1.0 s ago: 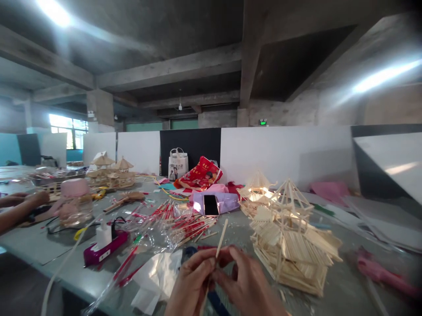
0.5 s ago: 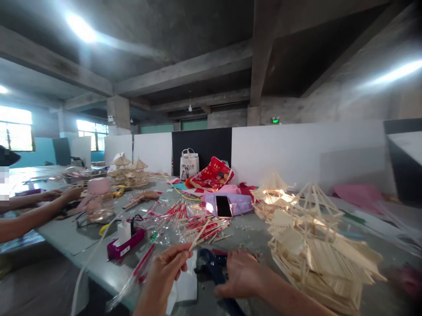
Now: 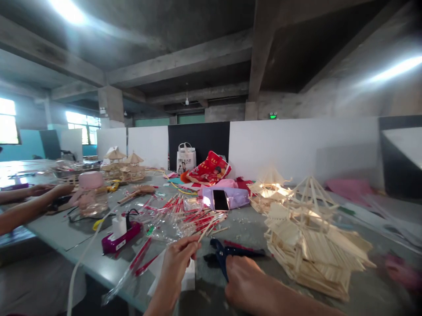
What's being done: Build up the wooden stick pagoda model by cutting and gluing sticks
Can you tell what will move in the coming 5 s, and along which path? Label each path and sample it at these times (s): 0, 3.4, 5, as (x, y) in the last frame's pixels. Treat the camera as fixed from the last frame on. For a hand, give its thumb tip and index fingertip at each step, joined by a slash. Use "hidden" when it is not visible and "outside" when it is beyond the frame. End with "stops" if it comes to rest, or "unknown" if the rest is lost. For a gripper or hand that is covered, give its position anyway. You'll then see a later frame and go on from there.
long wooden stick: (205, 232) (227, 248) (219, 254)
left hand: (198, 243)/(201, 240) (209, 262)/(214, 269) (204, 257)/(204, 270)

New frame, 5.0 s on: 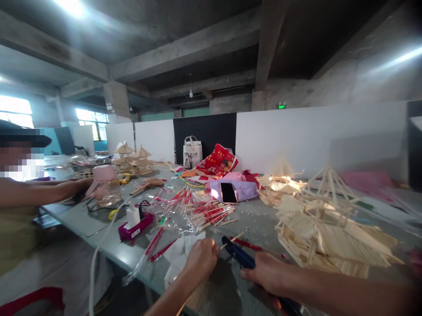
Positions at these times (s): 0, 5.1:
dark blue cutters: (243, 257) (257, 242)
left hand: (214, 245)/(214, 256) (253, 201)/(250, 205)
right hand: (243, 270)/(255, 283) (363, 224)/(338, 212)

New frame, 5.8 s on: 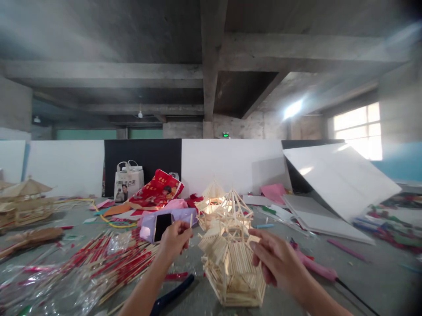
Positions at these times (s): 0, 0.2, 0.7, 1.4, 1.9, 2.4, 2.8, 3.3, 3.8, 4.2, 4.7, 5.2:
short wooden stick piece: (191, 221) (198, 214) (227, 204) (234, 206) (233, 211) (232, 210) (239, 205) (229, 202) (230, 209) (235, 211) (233, 214) (233, 215)
left hand: (193, 229)/(192, 232) (209, 220)/(208, 225) (232, 204)/(228, 209) (230, 208)/(228, 207) (232, 209)/(230, 207) (232, 209)/(229, 206) (236, 209)/(239, 208) (233, 201)/(233, 206) (233, 206)/(230, 211) (231, 210)/(231, 216) stops
right hand: (251, 240)/(247, 231) (256, 231)/(251, 227) (257, 188)/(252, 187) (249, 203)/(245, 204) (239, 220)/(238, 217) (240, 214)/(240, 213) (246, 200)/(243, 202) (238, 211)/(231, 207) (249, 196)/(249, 199) (243, 207)/(242, 209) (235, 223)/(236, 218) (236, 221)/(236, 219)

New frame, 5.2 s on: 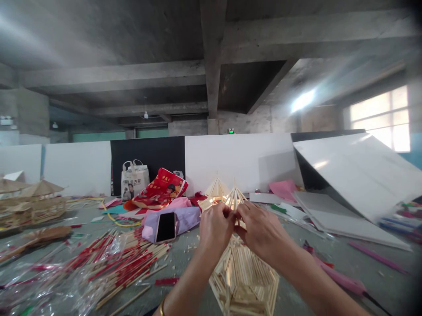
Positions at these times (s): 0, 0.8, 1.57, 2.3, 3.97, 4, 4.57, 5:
short wooden stick piece: (235, 216) (235, 217) (239, 218) (238, 219) hidden hidden (239, 225) (240, 224)
pink hot glue gun: (323, 267) (323, 267) (323, 267) (323, 267) (323, 267) (323, 267) (371, 287) hidden
left hand: (233, 212)/(233, 217) (231, 212)/(232, 217) (233, 210)/(233, 216) (234, 211)/(234, 218) (225, 224)/(226, 229) (226, 224)/(227, 228) (240, 228)/(235, 228) (241, 228)/(236, 228)
right hand: (239, 224)/(239, 221) (240, 228)/(241, 223) (249, 219)/(253, 220) (246, 226)/(248, 230) (338, 285)/(326, 275) (338, 285)/(325, 274) (339, 281)/(327, 273) (356, 262)/(349, 271)

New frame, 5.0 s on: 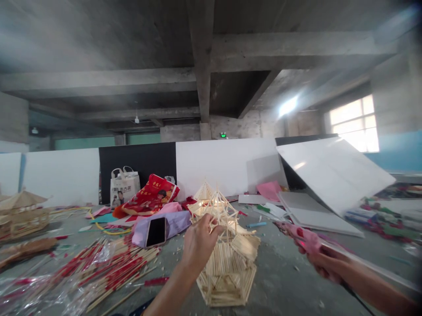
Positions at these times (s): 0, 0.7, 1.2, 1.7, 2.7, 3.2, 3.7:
short wooden stick piece: (220, 223) (220, 224) (218, 222) (219, 221) (218, 224) (201, 208) (182, 213)
pink hot glue gun: (307, 240) (251, 233) (246, 228) (245, 228) (289, 233) (301, 271) (286, 257)
left hand: (220, 226)/(216, 226) (217, 225)/(216, 229) (217, 225)/(216, 228) (217, 225)/(216, 228) (217, 226)/(215, 230) (202, 212)/(202, 224) (183, 216)/(183, 226)
right hand: (307, 246)/(303, 255) (250, 242)/(253, 257) (244, 234)/(251, 250) (243, 233)/(251, 250) (281, 234)/(283, 253) (314, 282)/(303, 272) (293, 239)/(294, 245)

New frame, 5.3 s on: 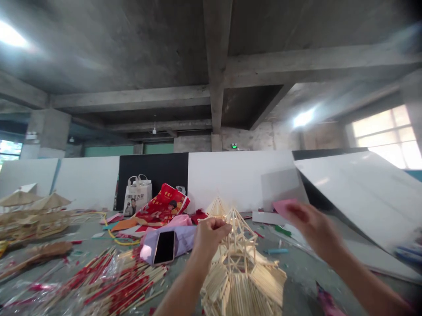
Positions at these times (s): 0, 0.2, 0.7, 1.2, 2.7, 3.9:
short wooden stick piece: (231, 226) (235, 234) (235, 237) stops
left hand: (231, 224)/(228, 229) (232, 230)/(229, 234) (232, 230)/(231, 233) (232, 228)/(232, 233) (233, 228)/(231, 238) (232, 228)/(231, 238)
right hand: (291, 211)/(289, 209) (250, 220)/(249, 217) (242, 257)/(242, 247) (236, 253)/(236, 243) (246, 260)/(245, 247) (303, 296)/(303, 289)

